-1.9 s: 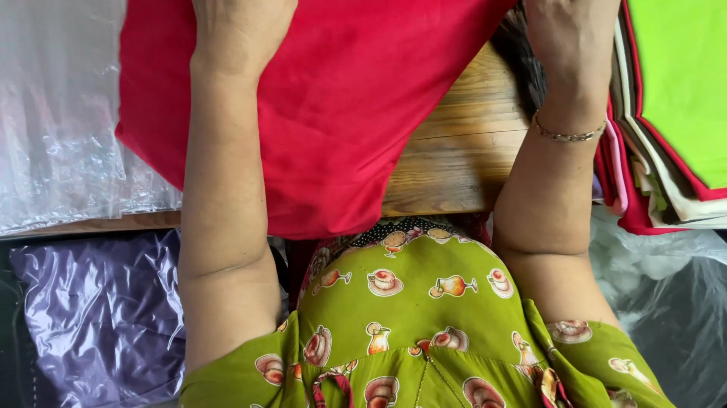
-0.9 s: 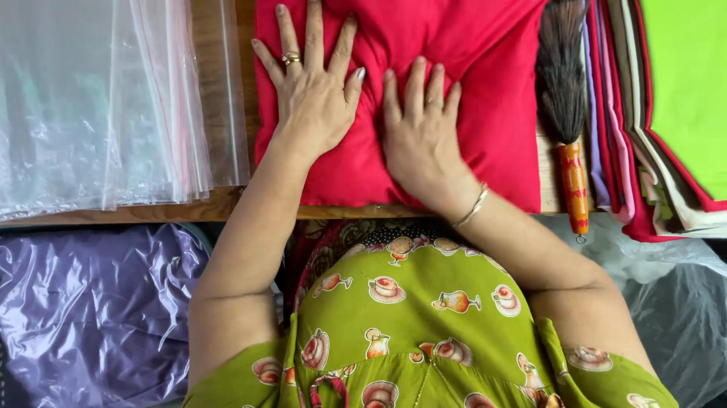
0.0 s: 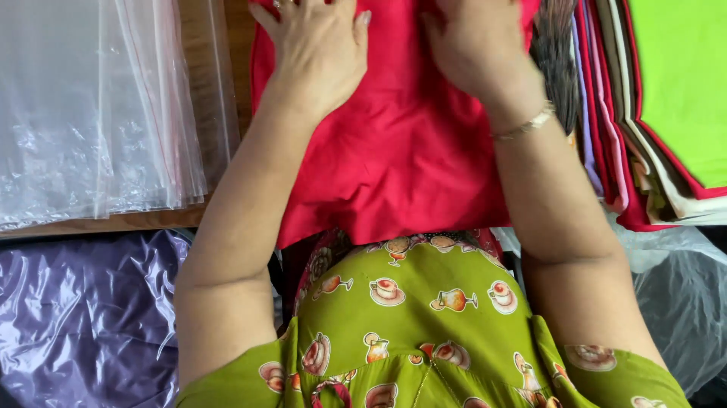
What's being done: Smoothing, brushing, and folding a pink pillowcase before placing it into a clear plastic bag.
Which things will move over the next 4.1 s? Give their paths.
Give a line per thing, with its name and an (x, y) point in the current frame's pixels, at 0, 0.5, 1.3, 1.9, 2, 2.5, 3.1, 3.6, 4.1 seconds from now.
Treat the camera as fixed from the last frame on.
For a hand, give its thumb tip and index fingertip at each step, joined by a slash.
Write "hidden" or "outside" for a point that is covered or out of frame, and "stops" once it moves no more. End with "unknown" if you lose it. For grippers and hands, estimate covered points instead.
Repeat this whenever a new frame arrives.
pink pillowcase with soft filling: (391, 92) (392, 98) (391, 76) (388, 70) (383, 74) (388, 79) (385, 85) (381, 88) (383, 73)

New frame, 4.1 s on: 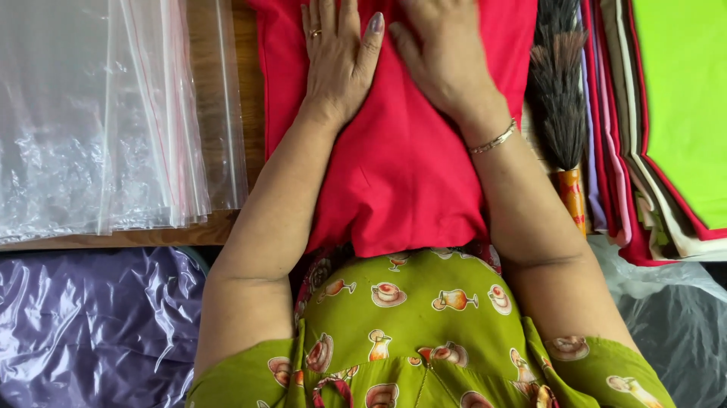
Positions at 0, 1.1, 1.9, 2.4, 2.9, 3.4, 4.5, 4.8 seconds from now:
pink pillowcase with soft filling: (392, 102) (395, 115) (396, 122) (411, 132) (421, 136) (423, 125) (409, 122) (411, 122)
left hand: (379, 23)/outside (379, 26)/outside (377, 59)/(372, 19) unknown
right hand: (377, 39)/(366, 8) (398, 68)/(402, 75) (401, 137)/(399, 82) (398, 190)/(404, 166) (458, 155)/(462, 120) (444, 197)/(434, 183) (415, 168)/(403, 125) (428, 165)/(428, 156)

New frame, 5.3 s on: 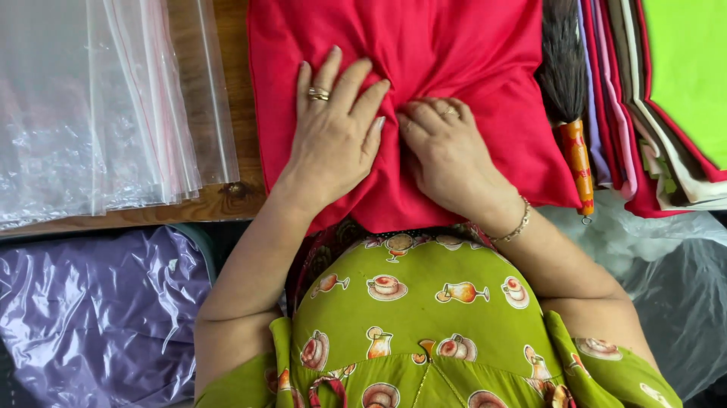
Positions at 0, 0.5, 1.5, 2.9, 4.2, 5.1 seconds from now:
pink pillowcase with soft filling: (400, 88) (409, 79) (400, 77) (394, 72) (378, 68) (413, 62)
left hand: (384, 117)/(384, 82) (384, 134)/(385, 85) (378, 77)/(364, 28) (366, 71)/(378, 47) (337, 41)/(330, 28) outside
right hand: (405, 145)/(395, 116) (424, 103)/(427, 78) (433, 47)/(450, 16) (390, 26)/(375, 0) (405, 31)/(410, 34) unknown

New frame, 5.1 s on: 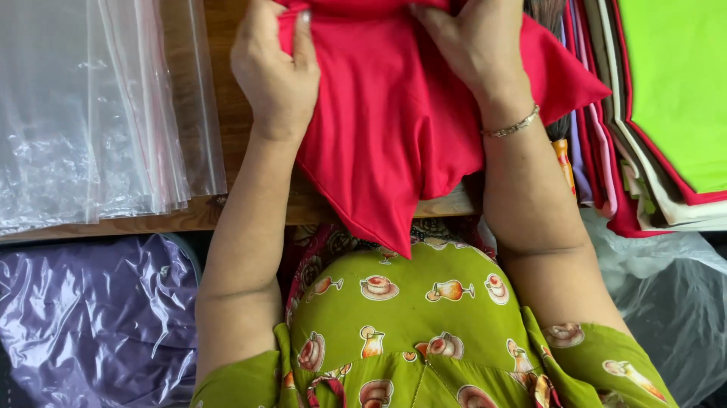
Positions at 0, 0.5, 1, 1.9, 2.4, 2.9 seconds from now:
pink pillowcase with soft filling: (398, 85) (375, 70) (377, 88) (348, 110) stops
left hand: (299, 13)/(291, 10) (333, 83)/(303, 57) (353, 32)/outside (306, 96)/(333, 87) (357, 30)/outside (309, 7)/outside

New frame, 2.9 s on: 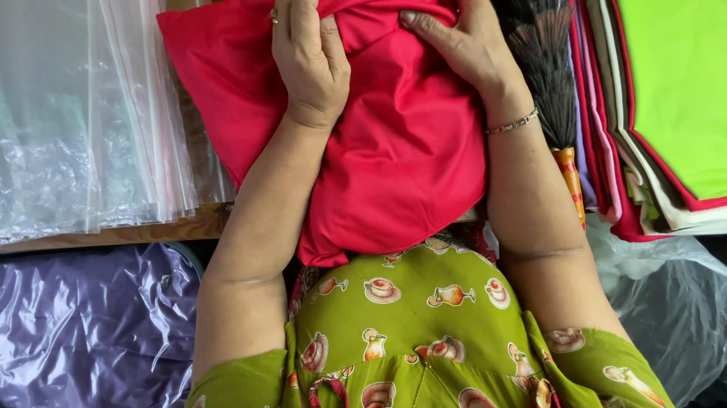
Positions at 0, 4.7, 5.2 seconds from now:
pink pillowcase with soft filling: (358, 113) (350, 104) (351, 99)
left hand: (322, 14)/outside (389, 47)/(386, 1) (380, 44)/outside

